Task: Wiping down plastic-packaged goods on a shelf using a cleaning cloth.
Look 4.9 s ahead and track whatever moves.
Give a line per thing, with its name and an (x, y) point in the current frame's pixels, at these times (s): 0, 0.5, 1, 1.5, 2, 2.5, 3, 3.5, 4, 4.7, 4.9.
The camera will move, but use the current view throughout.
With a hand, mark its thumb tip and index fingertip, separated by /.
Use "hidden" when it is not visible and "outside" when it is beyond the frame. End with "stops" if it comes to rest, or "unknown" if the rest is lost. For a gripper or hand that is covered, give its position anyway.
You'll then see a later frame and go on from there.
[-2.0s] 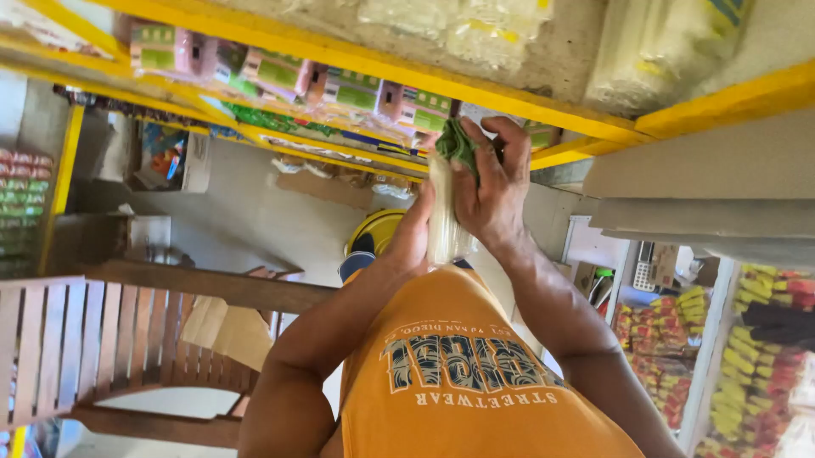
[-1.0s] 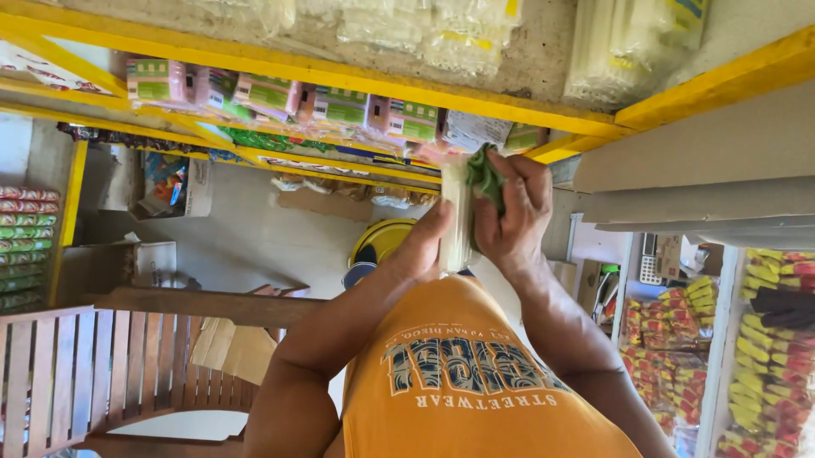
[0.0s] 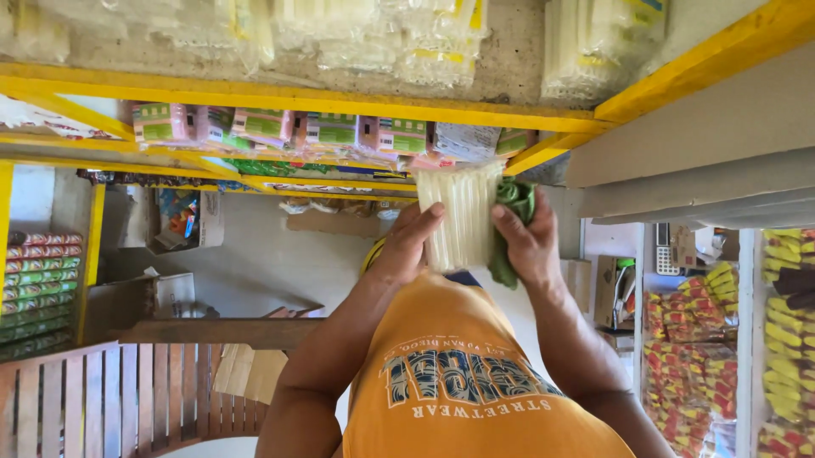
plastic pack of white candles: (460, 219) (462, 227) (465, 223) (449, 185) (444, 239) (444, 235) (433, 226) (441, 229) (446, 216) (444, 203) (448, 207)
green cleaning cloth: (509, 223) (514, 228) (513, 226) (481, 243) (448, 192) (435, 191) (453, 203) (479, 211) (480, 257) (482, 246) (483, 248)
left hand: (425, 215)/(439, 212) (464, 230)/(455, 226) (461, 221)/(457, 221) (442, 183)/(389, 151) (419, 179)/(462, 173) (405, 153)/(461, 154) (404, 203)/(444, 186) (407, 204)/(440, 187) (416, 190)/(446, 180) (451, 205)/(439, 194) (454, 214)/(443, 198)
right hand: (494, 208)/(501, 191) (494, 209)/(503, 203) (492, 204)/(497, 202) (457, 235)/(471, 219) (449, 204)/(451, 160) (435, 204)/(435, 160) (447, 206)/(450, 172) (470, 210)/(478, 176) (458, 235)/(462, 223) (461, 222)/(464, 226) (460, 222)/(462, 223)

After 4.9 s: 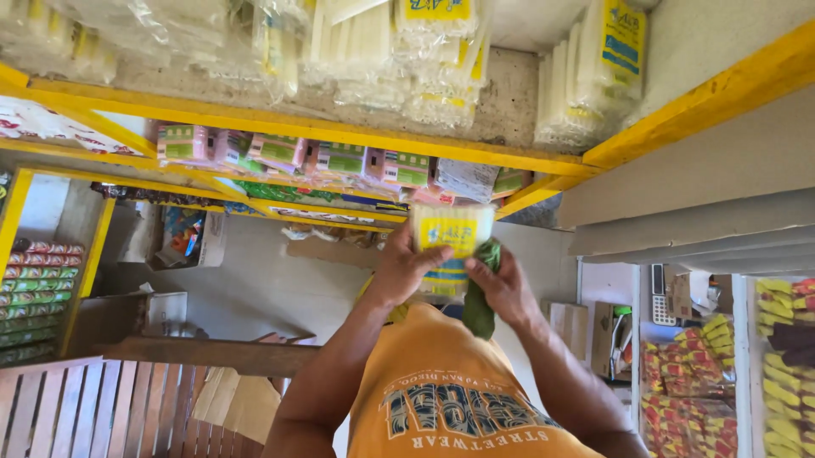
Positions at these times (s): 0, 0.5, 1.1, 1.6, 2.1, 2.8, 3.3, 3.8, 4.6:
plastic pack of white candles: (450, 247) (429, 220) (427, 207) (430, 227) (442, 244) (447, 243) (440, 212) (413, 194) (429, 205)
green cleaning cloth: (481, 288) (468, 290) (445, 267) (440, 227) (465, 221) (487, 253) (479, 279) (505, 268) (481, 205)
left hand: (455, 254)/(445, 239) (433, 222)/(421, 208) (386, 207)/(417, 187) (406, 210)/(461, 213) (442, 236)/(451, 215) (443, 228)/(448, 228) (442, 223)/(435, 207) (411, 204)/(405, 190) (422, 212)/(427, 193)
right hand: (460, 262)/(462, 262) (448, 265)/(449, 258) (438, 265)/(438, 236) (433, 247)/(451, 170) (465, 185)/(488, 140) (475, 214)/(472, 203) (479, 244)/(481, 250) (526, 230)/(525, 228) (486, 196)/(496, 160)

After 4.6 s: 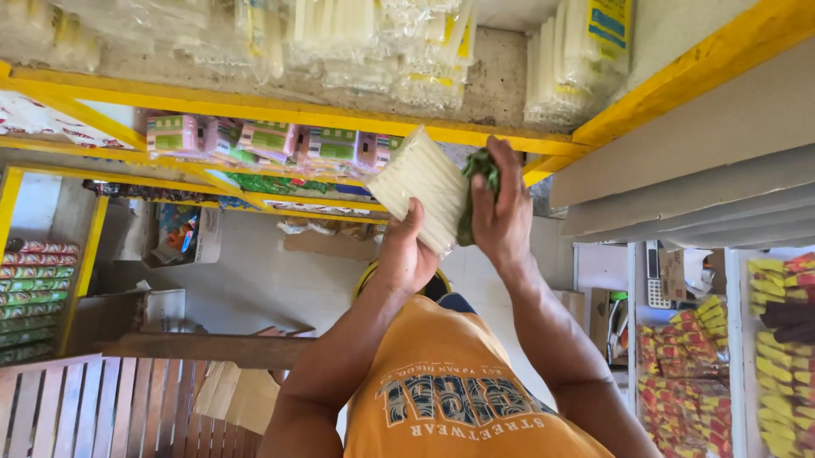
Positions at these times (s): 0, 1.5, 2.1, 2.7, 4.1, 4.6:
plastic pack of white candles: (423, 191) (421, 194) (417, 195) (410, 189) (432, 238) (431, 258)
green cleaning cloth: (475, 188) (426, 222) (432, 255) (443, 247) (465, 219) (472, 224)
left hand: (416, 198)/(421, 178) (368, 174)/(430, 164) (368, 181)/(420, 171) (363, 176)/(407, 159) (423, 234)/(437, 194) (433, 267)/(456, 234)
right hand: (480, 180)/(490, 142) (422, 240)/(429, 217) (444, 266)/(431, 250) (441, 251)/(441, 236) (460, 203)/(464, 191) (467, 213)/(470, 202)

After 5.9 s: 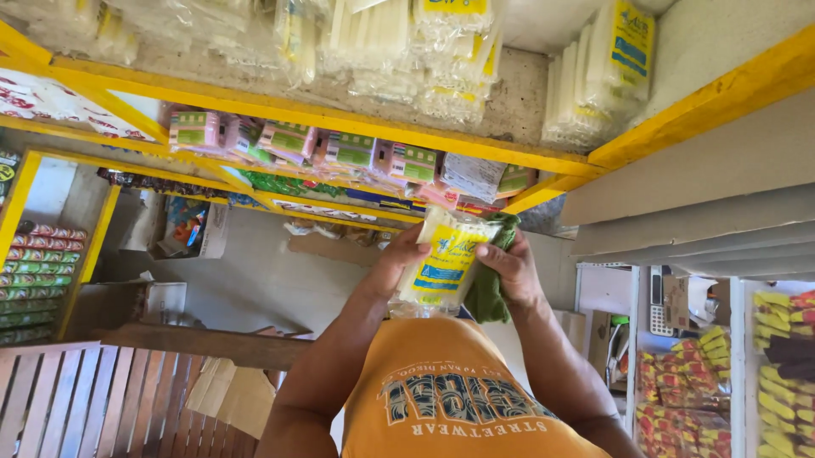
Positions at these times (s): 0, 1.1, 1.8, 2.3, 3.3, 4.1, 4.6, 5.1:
plastic pack of white candles: (443, 262) (442, 237) (460, 211) (430, 225) (419, 247) (442, 242) (445, 211) (452, 225)
green cleaning cloth: (492, 270) (462, 220) (414, 259) (440, 246) (428, 222) (495, 257) (471, 256) (486, 226)
left hand: (423, 251)/(444, 226) (422, 209)/(465, 210) (410, 217)/(436, 217) (392, 208)/(447, 204) (409, 212)/(453, 205) (402, 197)/(447, 202) (399, 202)/(425, 193) (412, 219)/(458, 216)
right hand: (472, 250)/(477, 228) (453, 251)/(466, 177) (409, 280)/(413, 223) (429, 267)/(436, 221) (417, 233)/(424, 188) (478, 234)/(480, 225) (466, 243)/(481, 226) (479, 239)/(513, 166)

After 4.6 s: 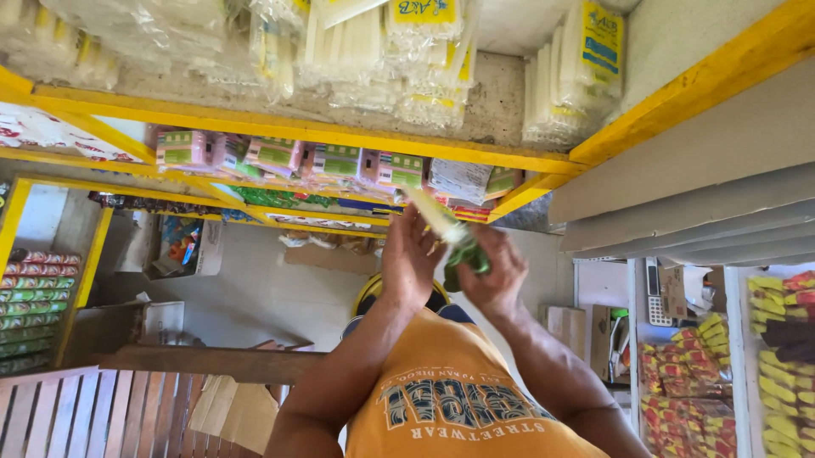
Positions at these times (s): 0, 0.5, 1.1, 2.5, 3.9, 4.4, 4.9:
plastic pack of white candles: (436, 216) (443, 230) (433, 238) (444, 239) (459, 217) (453, 220) (435, 244)
green cleaning cloth: (463, 260) (473, 230) (450, 201) (487, 274) (408, 261) (410, 264) (487, 275)
left hand: (389, 210)/(415, 199) (403, 226)/(448, 220) (410, 214)/(453, 192) (389, 202)/(433, 199) (413, 220)/(436, 225) (411, 218)/(436, 227) (394, 213)/(446, 217)
right hand: (458, 247)/(471, 230) (466, 243)/(496, 169) (445, 209)/(458, 152) (479, 234)/(476, 223) (403, 276)/(397, 232) (406, 282)/(402, 243) (506, 223)/(470, 228)

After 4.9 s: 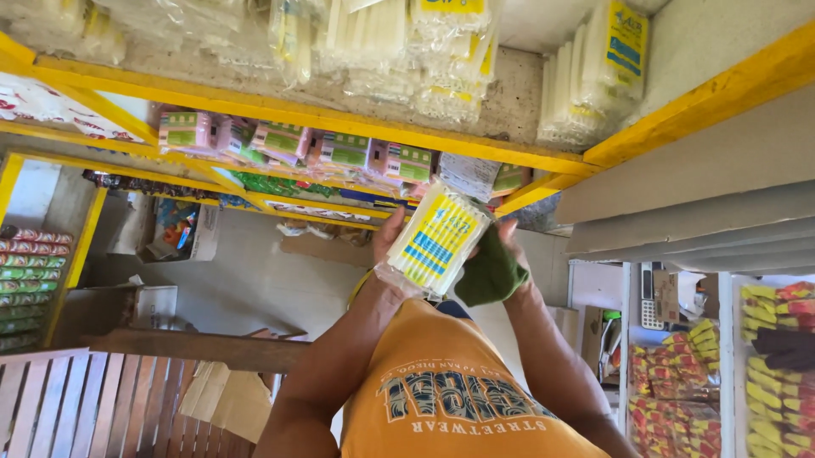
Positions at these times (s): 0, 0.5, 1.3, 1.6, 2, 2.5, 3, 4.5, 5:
plastic pack of white candles: (438, 238) (479, 207) (443, 241) (431, 251) (433, 249) (435, 247) (428, 241) (445, 248) (452, 249)
green cleaning cloth: (489, 271) (499, 249) (486, 296) (450, 214) (460, 213) (465, 214) (490, 260) (502, 261) (521, 263)
left hand: (398, 206)/(451, 211) (393, 225)/(395, 231) (412, 212)/(449, 213) (417, 218)/(456, 214) (413, 220)/(455, 218) (409, 207)/(450, 213) (381, 201)/(438, 204) (430, 237)/(430, 223) (435, 239)/(436, 219)
right hand: (510, 219)/(474, 224) (494, 214)/(511, 197) (484, 278)/(458, 256) (444, 257)/(459, 186) (462, 206)/(468, 162) (465, 192)/(464, 155) (501, 233)/(488, 229) (482, 249)/(487, 240) (500, 245)/(511, 247)

